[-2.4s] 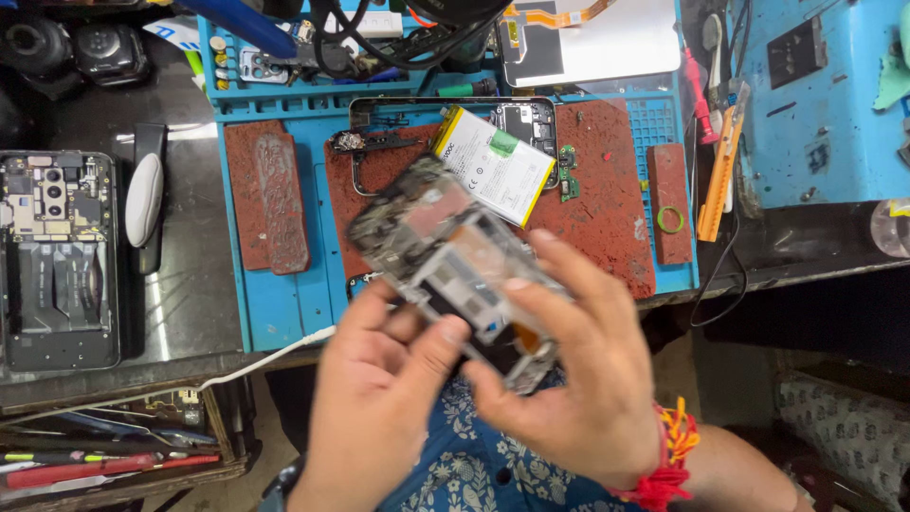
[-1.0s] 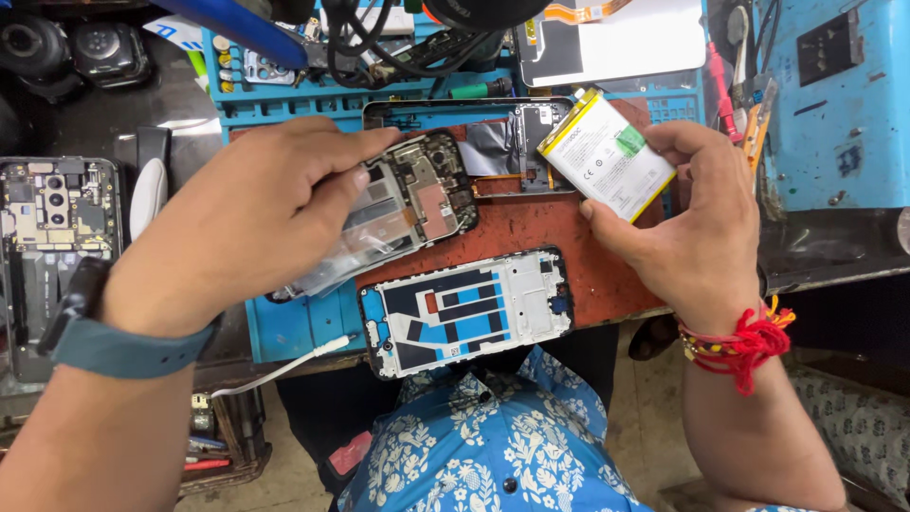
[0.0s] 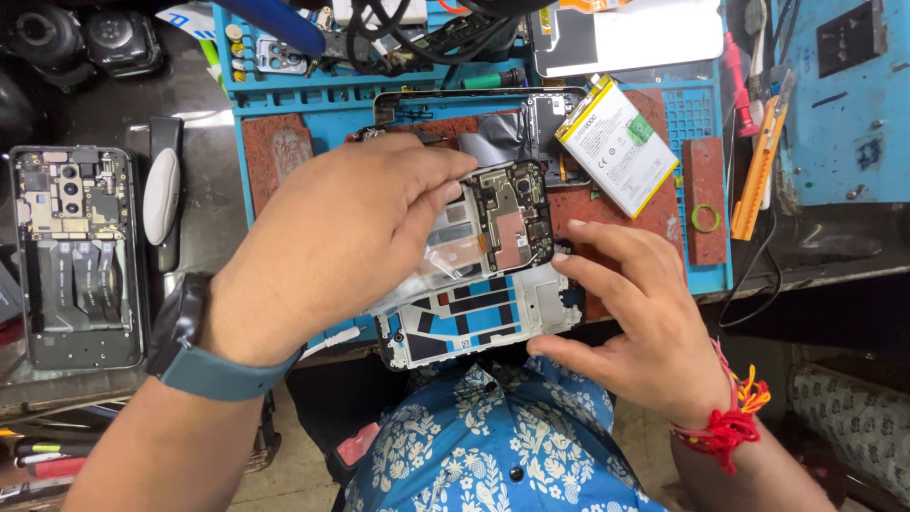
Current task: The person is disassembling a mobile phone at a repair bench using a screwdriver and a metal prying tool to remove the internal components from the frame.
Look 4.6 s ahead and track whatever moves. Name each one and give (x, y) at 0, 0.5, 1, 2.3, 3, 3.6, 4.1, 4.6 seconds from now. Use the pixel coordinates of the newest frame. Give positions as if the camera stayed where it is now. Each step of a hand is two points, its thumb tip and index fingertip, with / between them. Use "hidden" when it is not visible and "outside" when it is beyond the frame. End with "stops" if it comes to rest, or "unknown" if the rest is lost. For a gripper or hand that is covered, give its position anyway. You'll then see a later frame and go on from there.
phone chassis with motherboard: (455, 239) (356, 282) (379, 273) (428, 294) (419, 298) stops
white and blue phone display frame: (481, 313) (474, 292) (533, 263) (635, 237) stops
left hand: (438, 191)/(462, 166) (317, 236)/(337, 202) (340, 237)/(369, 189) (423, 272)/(444, 231) (334, 301)/(328, 273) (458, 363)/(447, 313) stops
right hand: (533, 348)/(560, 257) (524, 338)/(540, 248) (585, 328)/(630, 256) (689, 274)/(727, 242) (653, 342)/(685, 334) (596, 362)/(516, 328) (496, 440)/(484, 321) (498, 441)/(495, 324)

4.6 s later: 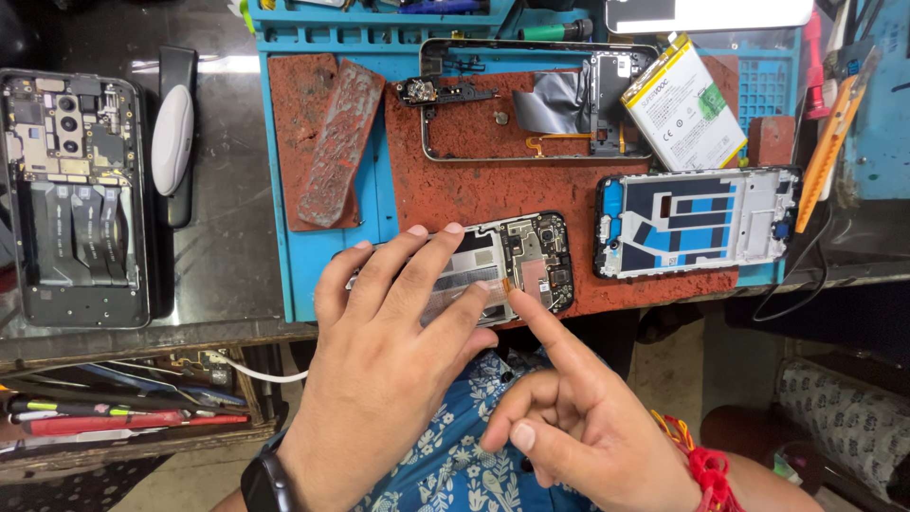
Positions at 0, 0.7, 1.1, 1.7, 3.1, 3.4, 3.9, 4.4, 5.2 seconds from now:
left hand: (489, 345)/(480, 289) (489, 346)/(481, 291) (489, 343)/(482, 290) (489, 342)/(485, 286) (489, 343)/(482, 289) (494, 345)/(485, 288) (494, 342)/(488, 289) (491, 340)/(483, 292) (482, 316)/(499, 284)
right hand: (521, 426)/(520, 300) (542, 405)/(522, 296) (574, 380)/(524, 293) (583, 381)/(528, 291) (546, 356)/(526, 291) (528, 298)/(522, 280) (524, 291)/(523, 283) (521, 279)/(531, 277) (561, 304)/(553, 281)

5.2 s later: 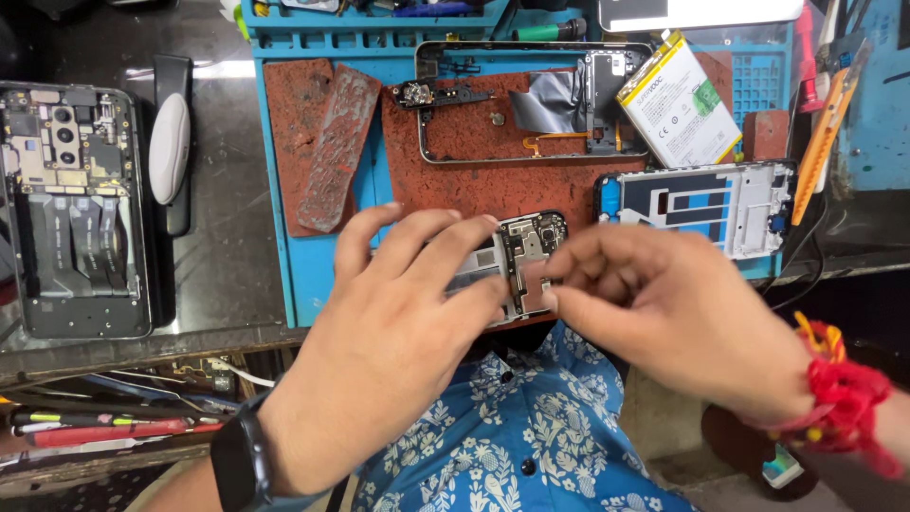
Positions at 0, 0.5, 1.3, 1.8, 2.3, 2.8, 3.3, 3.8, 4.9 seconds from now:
left hand: (476, 320)/(493, 287) (509, 294)/(523, 275) (500, 300)/(503, 294) (426, 362)/(506, 295) (510, 295)/(514, 285) (480, 360)/(501, 271) (484, 351)/(509, 271) (486, 347)/(510, 280) (494, 355)/(498, 288)
right hand: (557, 305)/(549, 283) (552, 328)/(557, 304) (548, 322)/(556, 306) (547, 320)/(557, 306) (535, 326)/(548, 290) (517, 391)/(517, 279) (492, 409)/(497, 296) (564, 375)/(562, 328) (804, 97)/(838, 69)

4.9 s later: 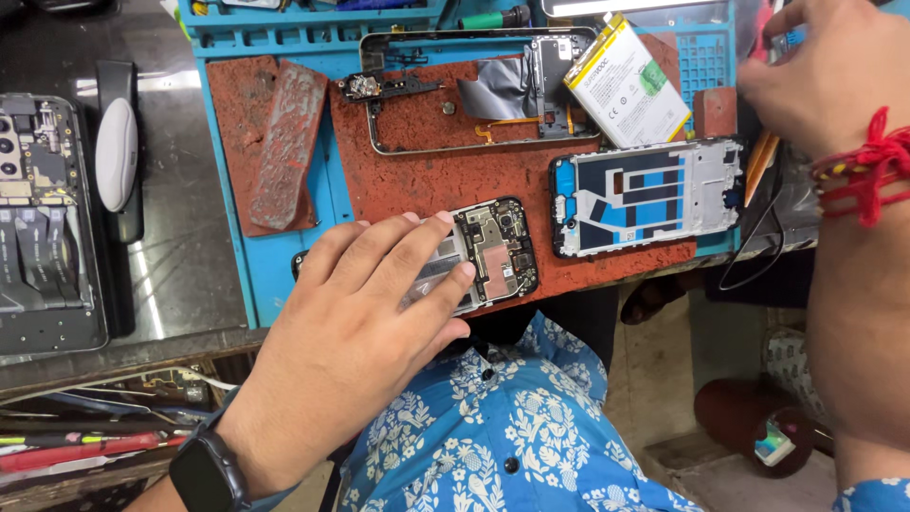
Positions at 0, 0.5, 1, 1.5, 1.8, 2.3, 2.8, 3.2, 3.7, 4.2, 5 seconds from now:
red precision screwdriver: (761, 36) (776, 134) (796, 263) (754, 247) (723, 238) (668, 253) (637, 272) (616, 281) (594, 289) (584, 298) (553, 286)
left hand: (463, 339)/(462, 272) (467, 339)/(467, 268) (472, 329)/(469, 260) stops
right hand: (759, 70)/(788, 41) (860, 130)/(852, 109) (883, 256)/(865, 231) (834, 275)/(815, 243) (772, 261)/(752, 234) (706, 274)/(703, 242) (657, 297)/(675, 256) (621, 302)/(641, 269) (590, 332)/(608, 283) (651, 375)/(575, 287) (609, 341)/(565, 277)

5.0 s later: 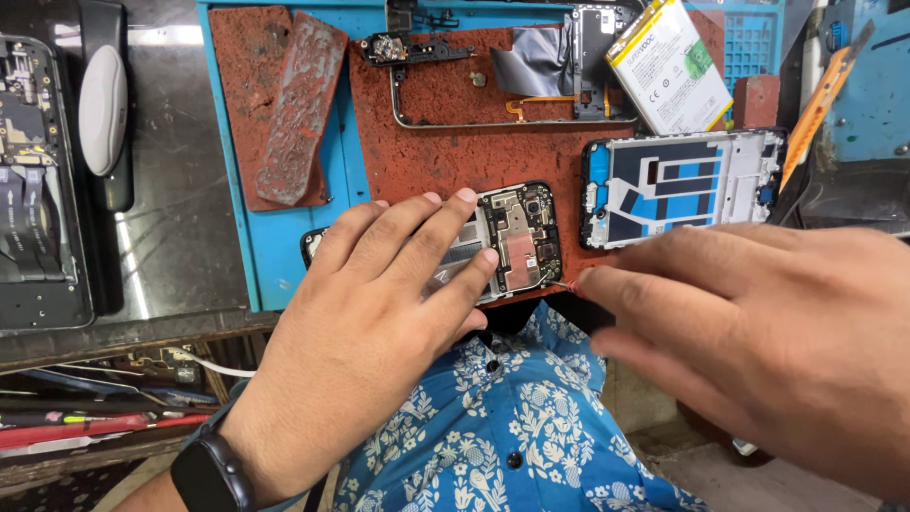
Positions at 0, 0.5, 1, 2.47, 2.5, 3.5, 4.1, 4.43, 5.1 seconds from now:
red precision screwdriver: (586, 287) (594, 292) (593, 286) (605, 153) (606, 153) (850, 206) (793, 254) (779, 284) (628, 322)
left hand: (485, 328)/(489, 254) (486, 326)/(491, 255) (488, 325)/(489, 253) (485, 345)/(518, 255) (483, 346)/(517, 255) (477, 325)/(496, 245) (479, 328)/(488, 251) stops
right hand: (634, 347)/(590, 276) (655, 350)/(621, 295) (627, 323)/(615, 289) (585, 165)/(599, 138) (585, 165)/(598, 139) (873, 222)/(859, 202) (904, 257)/(824, 272) (851, 246)/(770, 287) (587, 331)/(590, 310)

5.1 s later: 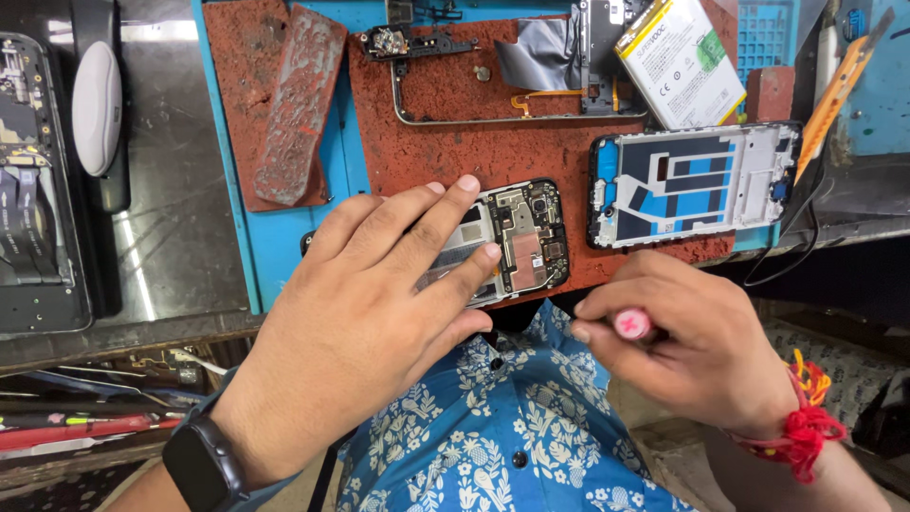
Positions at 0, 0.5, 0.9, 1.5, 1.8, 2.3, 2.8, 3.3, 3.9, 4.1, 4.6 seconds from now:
phone chassis with motherboard: (448, 249) (448, 249) (448, 249) (448, 249) (449, 257) (442, 257) (445, 251) (449, 246) (452, 247) (457, 251) (467, 285)
red precision screwdriver: (630, 323) (603, 307) (620, 306) (541, 331) (527, 330) (464, 374) (384, 353) (394, 362) (414, 351) (446, 357) (516, 485)
left hand: (484, 333)/(485, 254) (481, 334)/(485, 249) (422, 397)/(434, 257) (328, 368)/(317, 304) (314, 361)/(313, 342) (357, 380)/(345, 357) (341, 380)/(346, 348) (351, 358)/(316, 257) (347, 364)/(297, 248) (354, 366)/(308, 265) (378, 436)/(320, 341)
right hand: (588, 331)/(591, 310) (565, 318)/(564, 289) (566, 318)/(572, 291) (502, 348)/(504, 314) (489, 342)/(490, 311) (428, 378)/(428, 345) (360, 368)/(349, 336) (367, 370)/(348, 351) (387, 356)/(376, 340) (412, 362)/(412, 343) (443, 432)/(450, 429)

